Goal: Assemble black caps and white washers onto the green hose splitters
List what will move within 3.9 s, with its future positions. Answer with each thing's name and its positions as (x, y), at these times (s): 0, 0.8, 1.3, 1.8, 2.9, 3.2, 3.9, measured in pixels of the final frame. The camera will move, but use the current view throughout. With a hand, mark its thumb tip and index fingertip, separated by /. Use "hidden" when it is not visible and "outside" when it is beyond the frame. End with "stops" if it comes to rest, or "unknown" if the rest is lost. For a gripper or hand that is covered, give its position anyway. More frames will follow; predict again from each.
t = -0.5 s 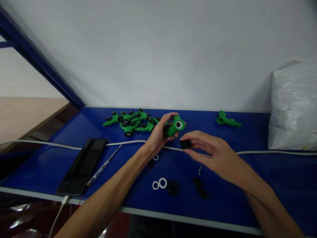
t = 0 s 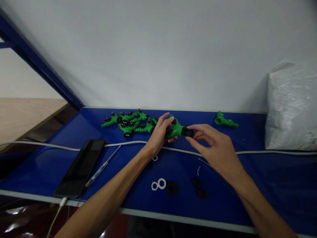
left hand: (174, 118)/(171, 113) (177, 120)/(178, 119) (176, 119)/(179, 120) (177, 119)/(180, 121) (179, 119)/(180, 119) (185, 128)/(178, 116) (184, 128)/(179, 117)
right hand: (187, 137)/(187, 130) (187, 138)/(184, 130) (186, 138)/(185, 131) (187, 138)/(182, 135) (182, 140)/(185, 130) (184, 138)/(188, 131) (183, 138)/(188, 133)

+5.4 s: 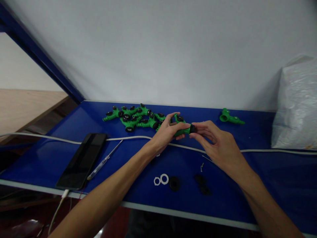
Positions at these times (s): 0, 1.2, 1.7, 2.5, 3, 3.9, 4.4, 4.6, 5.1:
left hand: (191, 124)/(181, 113) (188, 124)/(183, 118) (188, 125)/(182, 117) (188, 126)/(183, 120) (191, 126)/(188, 119) (183, 118)/(187, 122) stops
right hand: (190, 135)/(191, 129) (193, 134)/(190, 125) (193, 134)/(189, 124) (193, 135)/(190, 131) (198, 128)/(200, 141) (189, 139)/(185, 126) (187, 138)/(186, 130) stops

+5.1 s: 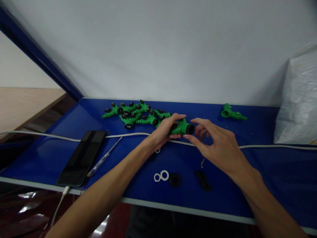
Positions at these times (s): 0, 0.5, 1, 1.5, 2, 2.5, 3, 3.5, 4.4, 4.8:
right hand: (186, 135)/(189, 126) (185, 135)/(190, 124) (185, 137)/(188, 124) (186, 134)/(191, 127) (185, 135)/(190, 126) (188, 132)/(193, 133) (185, 133)/(191, 131) (186, 133)/(192, 132) (186, 134)/(189, 125) (187, 132)/(193, 129)

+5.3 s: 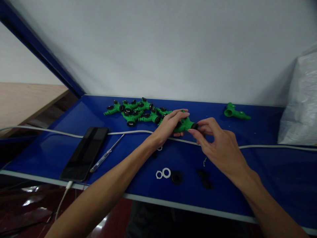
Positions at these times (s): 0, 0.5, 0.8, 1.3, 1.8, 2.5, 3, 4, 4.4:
green hose splitter: (184, 125) (168, 114) (172, 115) (176, 118) (181, 122) (179, 123) (180, 124) (183, 124) (183, 124)
black threaded cap: (195, 126) (174, 106) (179, 111) (185, 117) (189, 124) (187, 125) (189, 126) (190, 130) (190, 129)
small white washer: (160, 148) (160, 148) (160, 148) (186, 133) (194, 123) (190, 125) (193, 126) (193, 130) (193, 129)
left hand: (189, 112)/(191, 112) (167, 99)/(179, 103) (170, 99)/(182, 100) (179, 102)/(186, 106) (186, 108)/(192, 112) (185, 109)/(189, 113) (186, 109)/(191, 113) stops
right hand: (190, 130)/(196, 126) (165, 156)/(155, 150) (171, 151)/(165, 154) (189, 137)/(182, 132) (196, 128)/(192, 127) (187, 133)/(186, 127) (194, 128)/(193, 129) (191, 130)/(199, 132) (191, 130)/(197, 131)

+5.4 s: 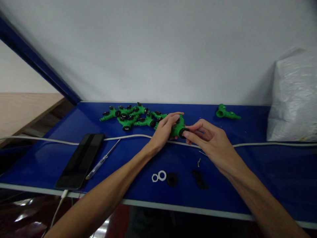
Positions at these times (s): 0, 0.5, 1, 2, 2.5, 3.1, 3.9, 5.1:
green hose splitter: (177, 127) (177, 124) (181, 122) (181, 122) (181, 123) (181, 118) (180, 126) (185, 120)
black threaded cap: (183, 133) (172, 130) (178, 128) (186, 129) (185, 129) (190, 123) (188, 127) (190, 126)
small white washer: (184, 134) (171, 131) (178, 129) (186, 129) (188, 126) (191, 123) hidden hidden
left hand: (178, 115)/(184, 115) (176, 115)/(182, 109) (179, 116)/(182, 111) (187, 120)/(187, 119) (189, 120)/(187, 119) (184, 116)/(179, 117) (183, 120)/(187, 118) (191, 128)/(194, 120)
right hand: (182, 133)/(191, 135) (181, 132)/(181, 126) (180, 131)/(182, 122) (184, 130)/(188, 128) (184, 131)/(189, 129) (187, 126)/(190, 115) (186, 128)/(184, 122) (189, 126)/(190, 120)

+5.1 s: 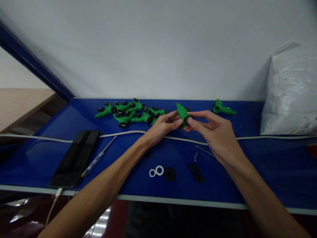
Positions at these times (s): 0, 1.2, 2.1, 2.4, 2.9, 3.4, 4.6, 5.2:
green hose splitter: (182, 114) (178, 115) (177, 115) (177, 116) (180, 115) (180, 116) (178, 117) (177, 120)
black threaded cap: (187, 120) (185, 121) (185, 122) (185, 123) (189, 119) (186, 119) (184, 123) (180, 120)
small white washer: hidden hidden hidden hidden (190, 119) (187, 119) hidden (181, 120)
left hand: (188, 122)/(191, 115) (181, 113)/(177, 113) (181, 114)/(180, 113) (181, 114)/(179, 114) (180, 113)/(176, 114) (182, 110)/(180, 114) (184, 112)/(186, 117) (180, 109)/(188, 114)
right hand: (186, 120)/(187, 115) (182, 122)/(181, 114) (183, 122)/(181, 114) (183, 123)/(181, 114) (185, 120)/(184, 110) (186, 120)/(185, 113) (181, 124)/(190, 125) (181, 124)/(188, 124)

